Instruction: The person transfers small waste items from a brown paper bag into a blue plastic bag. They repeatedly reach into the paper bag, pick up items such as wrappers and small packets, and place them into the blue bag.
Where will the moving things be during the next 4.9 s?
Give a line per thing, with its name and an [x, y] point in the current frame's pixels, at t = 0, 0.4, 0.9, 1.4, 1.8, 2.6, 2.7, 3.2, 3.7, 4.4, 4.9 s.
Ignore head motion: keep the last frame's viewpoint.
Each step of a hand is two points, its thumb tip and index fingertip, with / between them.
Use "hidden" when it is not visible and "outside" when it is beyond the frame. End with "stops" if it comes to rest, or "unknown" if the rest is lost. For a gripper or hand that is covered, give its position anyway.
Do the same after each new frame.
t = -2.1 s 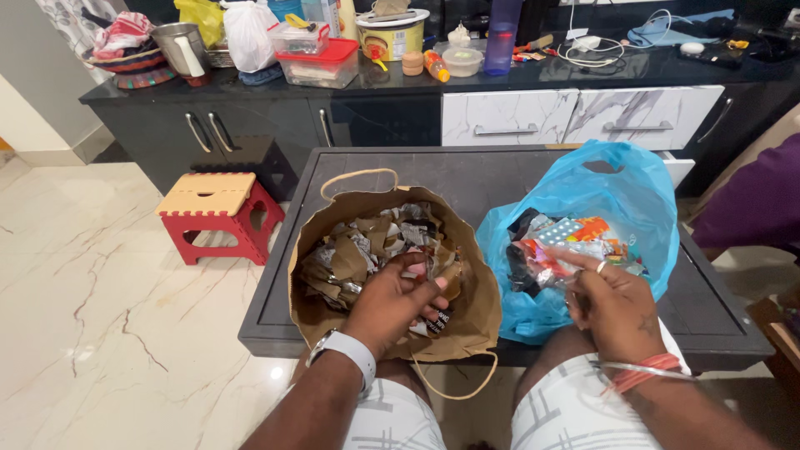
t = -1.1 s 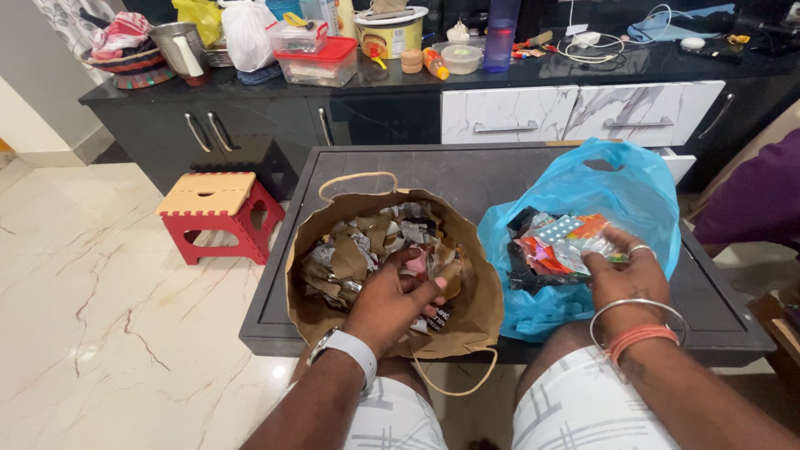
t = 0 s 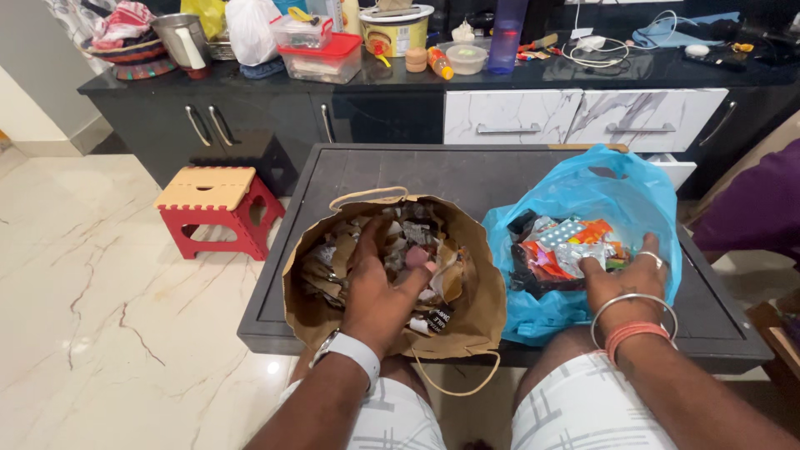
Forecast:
left hand: [431, 266]/[384, 216] [432, 268]/[384, 222] [432, 272]/[394, 233] [434, 273]/[394, 233] [434, 274]/[394, 235] [445, 321]/[425, 299] [438, 334]/[426, 317] [435, 322]/[430, 314] [418, 319]/[426, 250] [422, 303]/[426, 297] [414, 304]/[425, 297]
right hand: [582, 262]/[657, 234] [579, 264]/[607, 270] [579, 266]/[596, 255] [572, 271]/[605, 258] [568, 270]/[611, 247] [564, 269]/[576, 245] [563, 268]/[573, 249] [566, 268]/[566, 253] [565, 272]/[564, 258] [565, 269]/[565, 260] [564, 261]/[558, 259]

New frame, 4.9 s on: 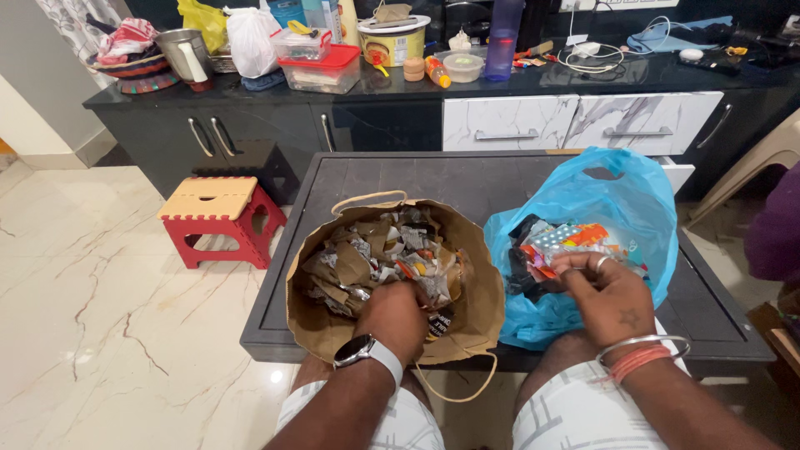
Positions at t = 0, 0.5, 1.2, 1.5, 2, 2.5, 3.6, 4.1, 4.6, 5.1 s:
yellow printed cardboard scrap: hidden hidden hidden hidden [430, 267] [420, 259] [441, 278] [452, 273] [471, 268] [465, 271]
left hand: [415, 312]/[426, 305] [419, 308]/[421, 294] [442, 331]/[419, 317] [423, 319]/[422, 305] [420, 273]/[418, 272] [408, 266]/[415, 271] [437, 290]/[445, 296] [435, 282]/[447, 284] [406, 258]/[419, 269] [391, 254]/[398, 257]
right hand: [562, 268]/[557, 266] [562, 271]/[554, 282] [567, 273]/[554, 280] [569, 274]/[555, 279] [567, 273]/[554, 278] [533, 287]/[534, 272] [444, 313]/[447, 285] [467, 287]/[469, 284] [499, 271]/[496, 270] [500, 277]/[497, 271]

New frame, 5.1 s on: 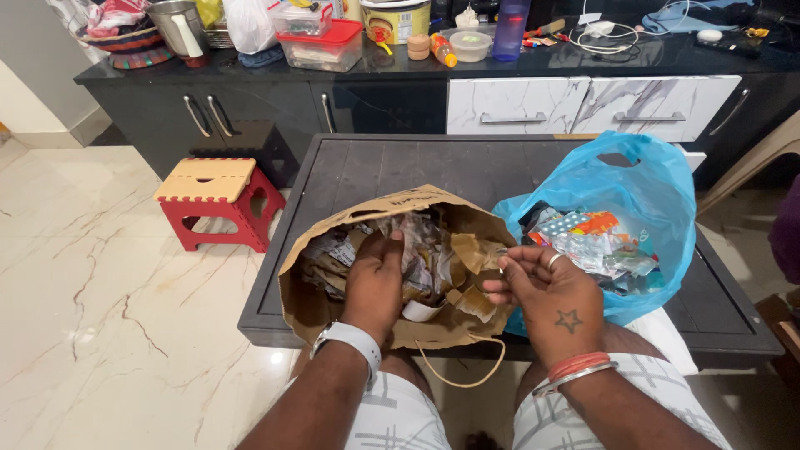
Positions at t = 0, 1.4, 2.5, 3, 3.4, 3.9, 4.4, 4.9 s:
brown paper bag: [398, 271] [398, 271] [398, 271] [398, 271] [398, 271] [398, 271] [398, 271] [412, 239]
left hand: [395, 235]/[402, 238] [447, 272]/[451, 268] [399, 249]/[377, 233] [376, 249]/[360, 226] [378, 249]/[357, 227] [435, 277]/[416, 258] [450, 283]/[424, 250] [440, 264]/[391, 194]
right hand: [509, 260]/[506, 254] [482, 277]/[472, 268] [603, 271]/[640, 241] [562, 268]/[613, 221] [566, 258]/[594, 223] [488, 299]/[517, 241] [507, 291]/[519, 292] [551, 270]/[557, 296]

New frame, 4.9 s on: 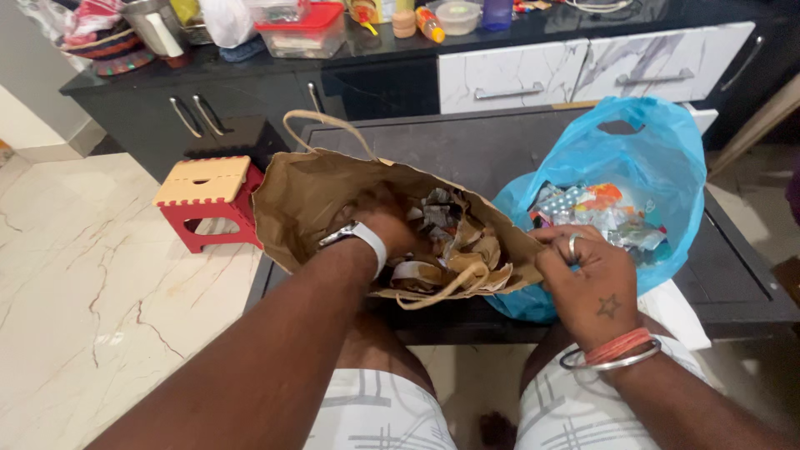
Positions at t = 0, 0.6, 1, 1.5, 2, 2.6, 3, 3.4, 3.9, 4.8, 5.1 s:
brown paper bag: [395, 231] [409, 254] [417, 255] [407, 252] [402, 248] [408, 253] [409, 258] [407, 258] [414, 264] [424, 248] [425, 249]
pink and white paper scrap: hidden [411, 266] [388, 231] [347, 210] [339, 211] [346, 260] [346, 260] [346, 260] hidden hidden hidden
white square paper piece: hidden hidden hidden [480, 266] [475, 266] [481, 288] [486, 268] [470, 274] [466, 276] [434, 195] [460, 201]
left hand: [432, 253]/[378, 183] [419, 266]/[377, 227] [408, 254]/[392, 233] [365, 190]/[412, 198] [386, 202]/[383, 203] [474, 292]/[418, 195] [501, 280]/[471, 223] [472, 294]/[427, 197] [452, 311]/[423, 231] [424, 223]/[427, 236] [430, 223]/[440, 224]
right hand: [544, 255]/[552, 282] [544, 267]/[546, 288] [541, 262]/[545, 286] [542, 257]/[543, 284] [540, 257]/[548, 284] [547, 258]/[547, 284] [555, 248]/[534, 243] [554, 251]/[538, 259] [551, 254]/[540, 266] [536, 245]/[540, 265] [541, 240]/[550, 268]

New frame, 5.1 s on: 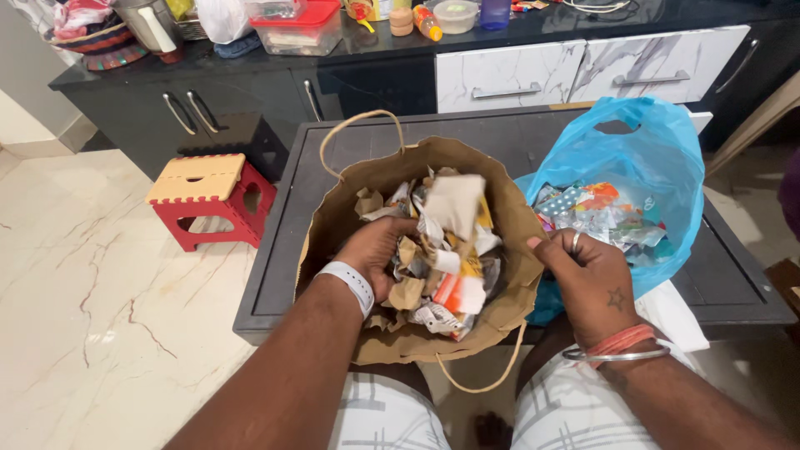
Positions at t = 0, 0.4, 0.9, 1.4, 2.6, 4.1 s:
brown paper bag: [419, 252] [415, 256] [408, 256] [378, 269] [381, 255] [428, 280]
white square paper piece: [454, 204] [447, 244] stops
left hand: [423, 226]/[434, 227] [412, 228]/[401, 238] [363, 222]/[354, 244] [371, 271]/[332, 195] [381, 328]/[340, 219] [435, 335]/[461, 249]
right hand: [536, 243]/[545, 271] [537, 243]/[543, 269] [524, 245]/[561, 203] [411, 381]/[409, 347] [413, 366]/[422, 324] [545, 256]/[541, 208]

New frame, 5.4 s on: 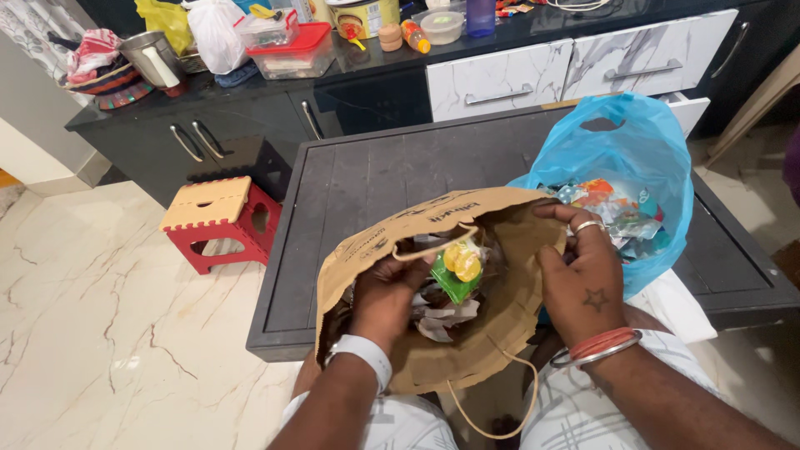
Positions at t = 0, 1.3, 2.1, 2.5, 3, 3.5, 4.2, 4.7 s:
green and yellow snack wrapper: [458, 270] [460, 252] [611, 173] [594, 211] [587, 216] [579, 222] stops
clear plastic film scrap: hidden [462, 296] [465, 280] [465, 276] [461, 268] [473, 274] [600, 214] hidden
left hand: [432, 255]/[433, 255] [468, 290]/[474, 293] [462, 284]/[481, 292] [468, 284]/[479, 288] [468, 288]/[478, 291] [478, 300]/[481, 298] [442, 279]/[440, 268] [438, 277]/[436, 268]
right hand: [543, 250]/[540, 214] [471, 268]/[486, 262] [632, 173]/[632, 166] [605, 209]/[611, 209] [552, 213]/[540, 220] [488, 272]/[487, 272] [632, 210]/[615, 208] [670, 177]/[649, 189]

